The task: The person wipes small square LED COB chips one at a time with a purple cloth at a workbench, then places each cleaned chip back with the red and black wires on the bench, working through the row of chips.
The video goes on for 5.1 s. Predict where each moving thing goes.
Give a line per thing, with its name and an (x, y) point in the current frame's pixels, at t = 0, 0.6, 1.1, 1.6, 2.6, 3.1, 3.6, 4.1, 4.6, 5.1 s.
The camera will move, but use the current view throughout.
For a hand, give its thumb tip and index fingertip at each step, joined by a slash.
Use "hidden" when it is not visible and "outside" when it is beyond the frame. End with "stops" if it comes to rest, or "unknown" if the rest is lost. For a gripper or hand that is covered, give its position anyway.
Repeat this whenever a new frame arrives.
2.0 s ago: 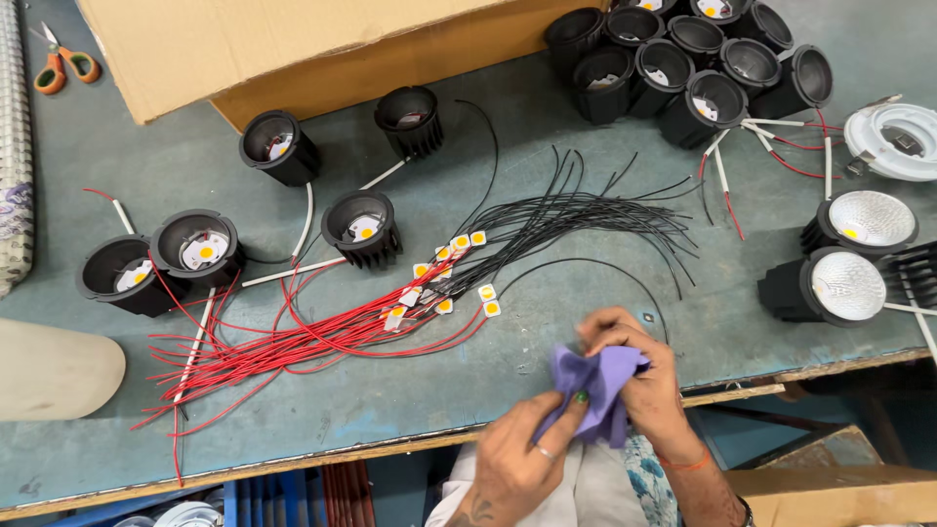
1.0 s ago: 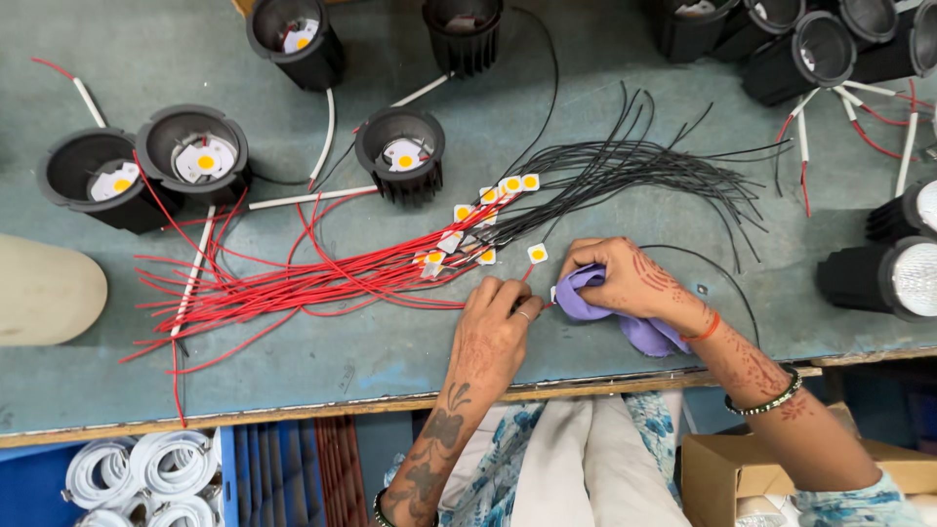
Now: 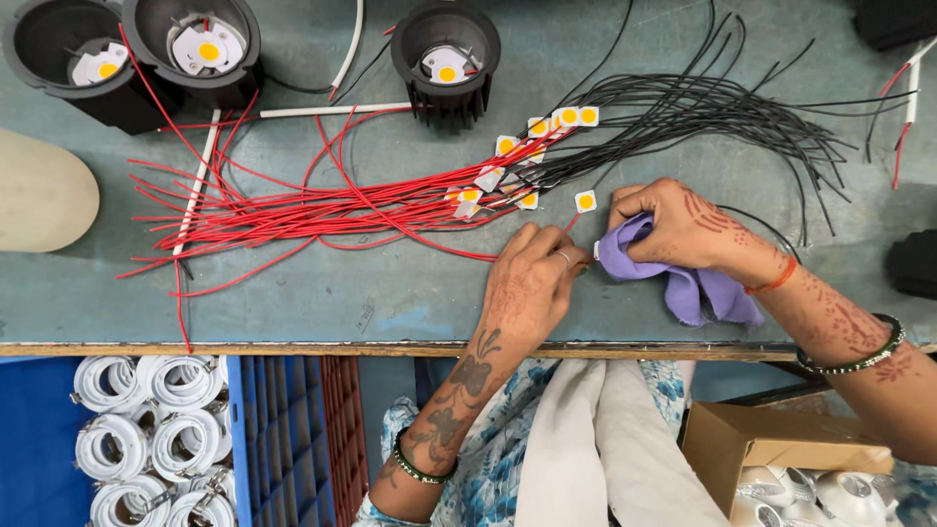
right hand: (633, 255)/(619, 242) (629, 247)/(620, 233) (626, 251)/(623, 237) (635, 255)/(624, 239) (647, 247)/(626, 233) (650, 249)/(629, 236) (642, 238)/(629, 226) (647, 242)/(631, 227) (665, 242)/(631, 222) (645, 234)/(628, 225)

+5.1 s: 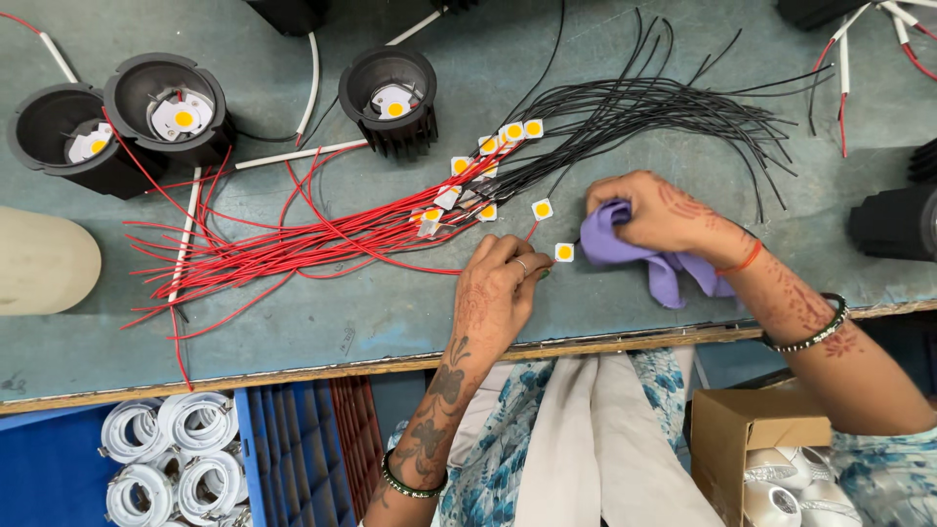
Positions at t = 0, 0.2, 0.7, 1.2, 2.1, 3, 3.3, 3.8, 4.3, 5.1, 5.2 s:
purple cloth: (640, 253) (633, 248) (619, 263) (613, 229) (606, 246) (606, 242) (612, 238) (625, 230) (617, 236) stops
wired square LED chip: (564, 252) (563, 253) (564, 256) (567, 282) stops
wired square LED chip: (542, 209) (542, 209) (542, 209) (545, 222) (545, 235) (547, 234) stops
left hand: (538, 272)/(550, 262) (538, 273)/(548, 261) (540, 275)/(549, 263) (532, 251)/(525, 236) (525, 257)/(528, 243) stops
right hand: (614, 231)/(597, 224) (602, 229)/(596, 218) (609, 243)/(593, 233) (581, 211)/(556, 197) (571, 233)/(568, 212) (579, 225)/(572, 206) (585, 224)/(578, 211) (594, 212)/(576, 200) (587, 219)/(575, 202) stops

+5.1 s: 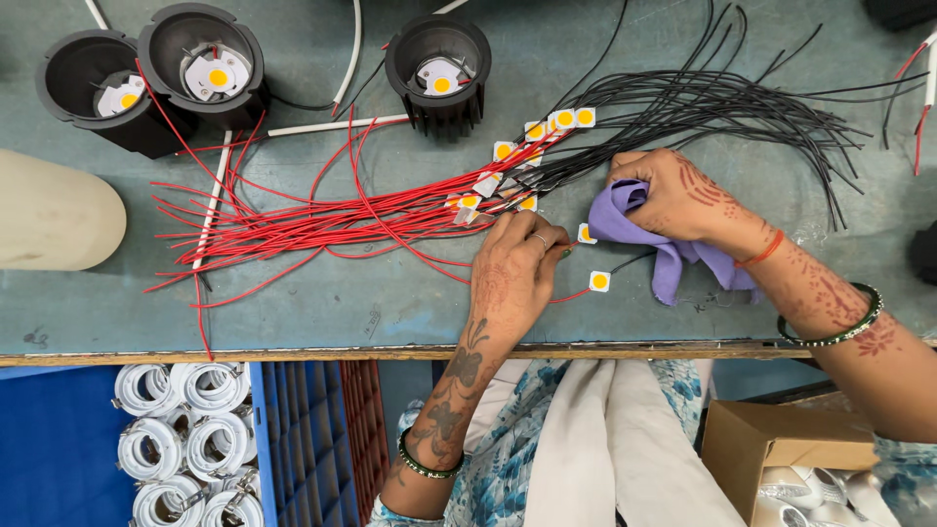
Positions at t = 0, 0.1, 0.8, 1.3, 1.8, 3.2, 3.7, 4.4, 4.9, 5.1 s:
purple cloth: (651, 239) (656, 237) (630, 238) (686, 226) (640, 257) (612, 252) (576, 250) (604, 251) (637, 230) (637, 232)
wired square LED chip: (587, 233) (587, 233) (581, 235) (589, 250) stops
left hand: (559, 252)/(564, 239) (558, 252)/(564, 239) (554, 250)/(561, 240) (560, 266)/(563, 256) (469, 248)/(462, 231) (527, 277)/(547, 261) (517, 268)/(530, 253) (530, 271)/(543, 257) (539, 265)/(559, 254) (538, 267)/(558, 253)
right hand: (622, 218)/(615, 199) (627, 220)/(610, 200) (610, 221)/(604, 198) (647, 213)/(632, 205) (613, 236)/(602, 226) (593, 246)/(584, 219) (553, 235)/(561, 217) (586, 240)/(571, 220) (599, 210)/(588, 198) (607, 218)/(590, 200)

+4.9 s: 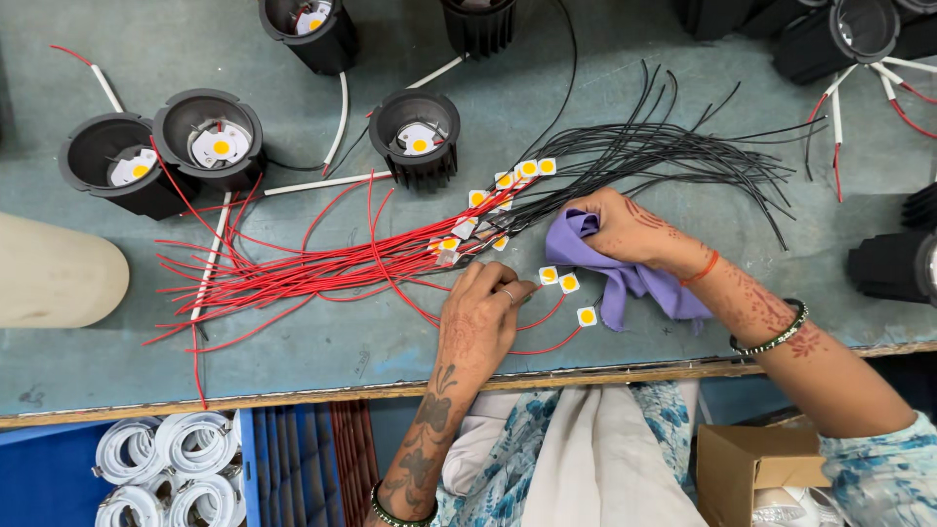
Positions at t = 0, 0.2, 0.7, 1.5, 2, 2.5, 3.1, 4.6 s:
purple cloth: (608, 263) (607, 265) (598, 270) (605, 245) (601, 272) (598, 271) (637, 233) (737, 297)
wired square LED chip: (548, 275) (548, 275) (548, 280) (548, 275) (548, 277) (548, 280) (547, 274) (569, 287)
left hand: (518, 300)/(536, 288) (517, 302)/(535, 288) (517, 300)/(534, 288) (517, 300)/(533, 286) (517, 300)/(532, 286) (518, 299)/(532, 287) (520, 297)/(530, 287) (677, 360)/(713, 333)
right hand: (571, 247)/(561, 237) (579, 254)/(562, 239) (572, 264)/(563, 243) (569, 220)/(563, 217) (571, 261)/(565, 242) (566, 264)/(563, 244) (597, 215)/(588, 211) (742, 273)/(734, 273)

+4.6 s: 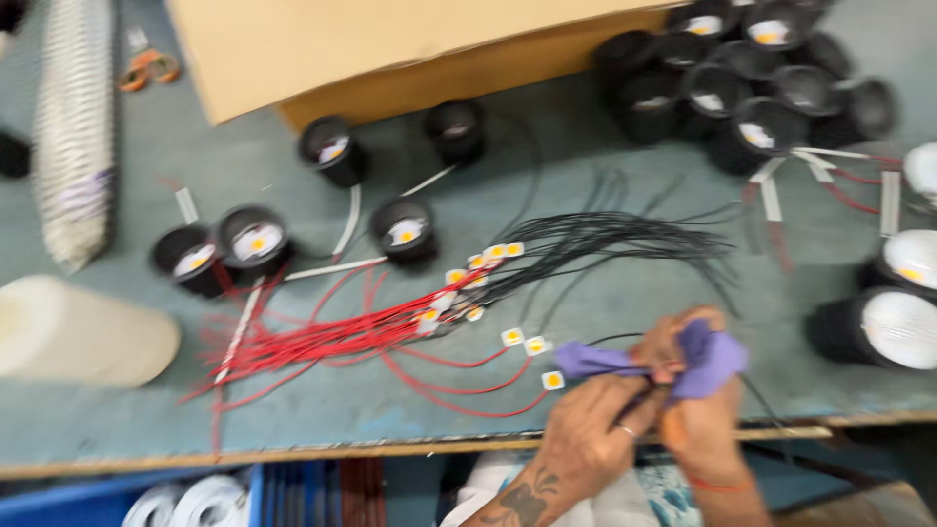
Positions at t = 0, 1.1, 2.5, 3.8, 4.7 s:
purple cloth: (681, 359) (632, 358) (569, 325) (564, 336) (568, 334)
left hand: (635, 421)/(657, 392) (410, 323)/(404, 311) (489, 367)/(499, 345) (497, 366)/(516, 349) (500, 361)/(519, 348)
right hand: (684, 337)/(681, 338) (590, 360)/(577, 339) (535, 330)/(513, 304) (541, 333)/(542, 313) (550, 334)/(543, 312)

